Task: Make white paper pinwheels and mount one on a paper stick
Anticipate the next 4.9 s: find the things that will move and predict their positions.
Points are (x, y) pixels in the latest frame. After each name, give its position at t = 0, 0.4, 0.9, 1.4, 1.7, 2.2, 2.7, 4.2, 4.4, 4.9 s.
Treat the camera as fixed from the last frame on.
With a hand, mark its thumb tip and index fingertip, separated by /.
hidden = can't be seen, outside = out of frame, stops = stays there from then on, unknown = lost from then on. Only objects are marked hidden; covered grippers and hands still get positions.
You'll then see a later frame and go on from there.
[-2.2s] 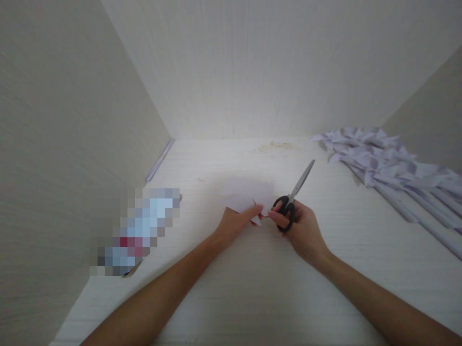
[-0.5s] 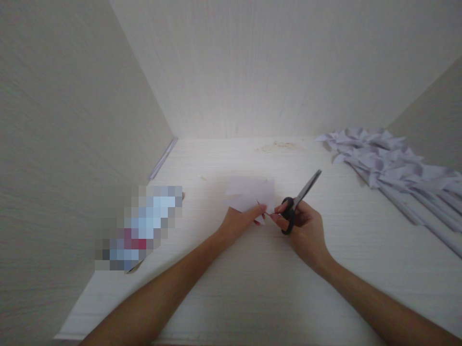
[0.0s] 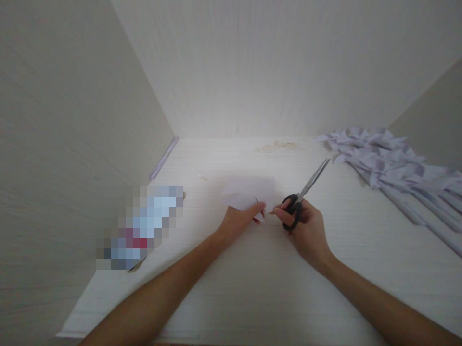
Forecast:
black-handled scissors: (301, 196) (299, 197) (316, 188) (315, 188) (305, 194) (301, 194) (297, 202) (295, 200) (296, 200) (287, 199)
white paper square with diagonal slits: (250, 196) (252, 192) (267, 188) (256, 187) (263, 193) (259, 193) (254, 191) (257, 192) (259, 191) (235, 183)
left hand: (264, 202)/(264, 214) (264, 202)/(262, 203) (257, 198)/(257, 200) (260, 198)/(255, 206) (269, 207)/(262, 213) (266, 206)/(258, 213) (261, 202)/(255, 218) (265, 204)/(264, 213) (267, 208)/(262, 219) (252, 192)/(253, 195)
right hand: (274, 210)/(283, 208) (273, 211)/(282, 208) (288, 199)/(296, 199) (292, 194)/(295, 200) (278, 209)/(288, 209) (276, 209)/(285, 209) (269, 226)/(280, 214) (268, 216)/(280, 214) (269, 216)/(282, 215) (275, 212)/(277, 221)

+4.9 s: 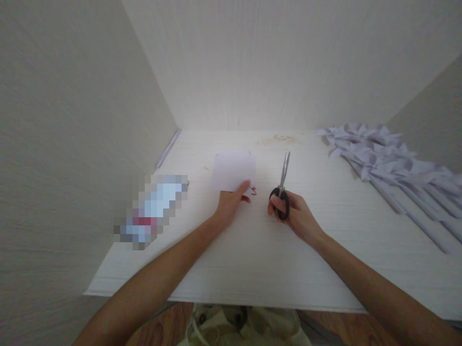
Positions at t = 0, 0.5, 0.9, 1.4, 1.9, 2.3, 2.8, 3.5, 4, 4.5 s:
black-handled scissors: (282, 186) (269, 209) (269, 209) (268, 208) (267, 208) (266, 207) (266, 207) (271, 201) (294, 185) (315, 178)
white paper square with diagonal slits: (235, 172) (224, 171) (225, 169) (225, 170) (224, 171) (222, 172) (222, 172) (221, 171) (259, 181) (264, 181)
left hand: (249, 180)/(251, 183) (241, 175)/(241, 174) (242, 176)/(243, 175) (242, 176)/(242, 175) (242, 176)/(240, 174) (241, 176)/(239, 174) (241, 176)/(240, 174) (241, 175)/(242, 176) (267, 195)/(262, 200) (260, 191)/(259, 192)
right hand: (269, 197)/(272, 206) (265, 221)/(281, 229) (265, 220)/(280, 229) (265, 219)/(279, 230) (263, 219)/(281, 229) (262, 218)/(280, 229) (261, 218)/(280, 230) (265, 209)/(280, 225) (270, 199)/(278, 199) (284, 187)/(292, 187)

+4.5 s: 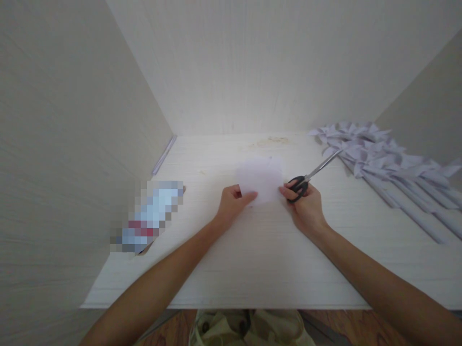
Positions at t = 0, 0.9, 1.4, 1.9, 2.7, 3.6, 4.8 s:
black-handled scissors: (309, 177) (288, 185) (289, 188) (289, 186) (286, 187) (265, 207) (265, 207)
white paper square with diagonal slits: (260, 182) (247, 180) (249, 180) (250, 181) (252, 183) (221, 176) (221, 176)
left hand: (257, 192)/(256, 193) (257, 190)/(254, 190) (259, 192)/(254, 193) (261, 193)/(255, 199) (265, 197)/(260, 198) (237, 176)/(236, 177) (238, 177)/(237, 177)
right hand: (280, 187)/(288, 187) (263, 204)/(272, 200) (262, 207)/(272, 202) (262, 203)/(272, 202) (262, 203)/(272, 203) (260, 221)/(278, 227) (261, 219)/(278, 227)

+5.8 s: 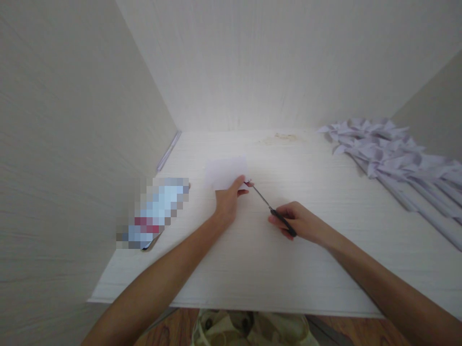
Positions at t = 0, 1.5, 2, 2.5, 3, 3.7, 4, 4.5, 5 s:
black-handled scissors: (271, 209) (269, 208) (270, 210) (290, 164) (257, 137) stops
white paper square with diagonal slits: (227, 175) (224, 174) (224, 175) (226, 177) (230, 176) (232, 176) (231, 177) (247, 180) (258, 185)
left hand: (244, 175)/(243, 175) (244, 176)/(244, 176) (243, 175)/(241, 174) (245, 178)/(246, 180) (246, 181)/(248, 180) (248, 181)/(248, 180) (247, 180)/(249, 181) (263, 191)/(262, 188) (270, 200)/(268, 207)
right hand: (266, 220)/(284, 231) (264, 218)/(283, 232) (267, 221)/(285, 234) (272, 179)/(276, 184) (261, 138)/(262, 135) unknown

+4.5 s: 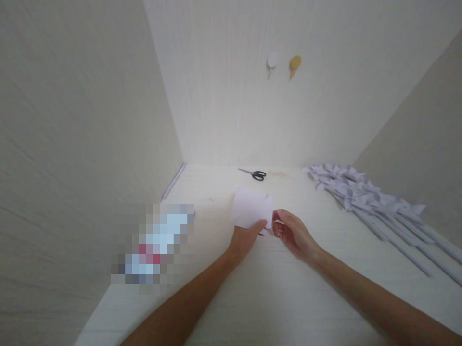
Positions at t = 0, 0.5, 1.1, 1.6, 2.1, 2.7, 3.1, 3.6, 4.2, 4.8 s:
white paper square with diagonal slits: (252, 210) (261, 214) (255, 210) (254, 211) (255, 211) (255, 212) (254, 211) (253, 210) (252, 208) (260, 206)
left hand: (266, 220)/(265, 217) (272, 228)/(271, 235) (268, 222)/(265, 230) (266, 220)/(263, 221) (266, 220)/(264, 225) (268, 222)/(263, 226) (267, 222)/(264, 227) (266, 221)/(264, 226) (266, 219)/(261, 224) (252, 208)/(251, 210)
right hand: (278, 212)/(275, 221) (275, 218)/(274, 230) (270, 232)/(271, 235) (269, 235)/(273, 235) (269, 229)/(272, 234) (268, 230)/(272, 236) (269, 228)/(272, 236) (270, 225)/(273, 237) (275, 219)/(273, 230) (276, 219)/(278, 225)

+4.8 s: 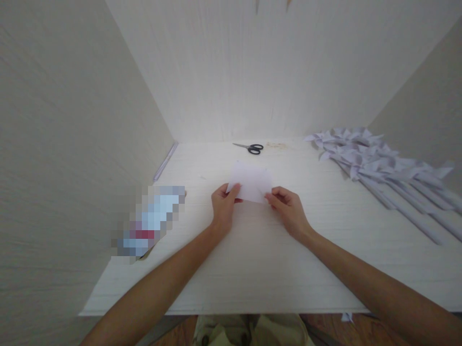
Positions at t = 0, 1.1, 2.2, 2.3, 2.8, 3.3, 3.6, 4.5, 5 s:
white paper square with diagonal slits: (250, 182) (245, 181) (246, 182) (247, 182) (249, 183) (251, 180) (262, 193) (244, 179) (247, 181)
left hand: (240, 184)/(241, 186) (253, 192)/(249, 186) (253, 191)/(249, 185) (254, 192)/(250, 187) (256, 193)/(252, 185) (243, 185)/(244, 187) (264, 206)/(263, 196) (251, 190)/(249, 190) (252, 192)/(249, 190)
right hand: (267, 194)/(270, 199) (254, 207)/(257, 214) (251, 212)/(256, 214) (252, 209)/(257, 214) (253, 208)/(258, 214) (265, 193)/(268, 199) (278, 182)/(280, 189) (253, 209)/(257, 212) (254, 211)/(257, 213)

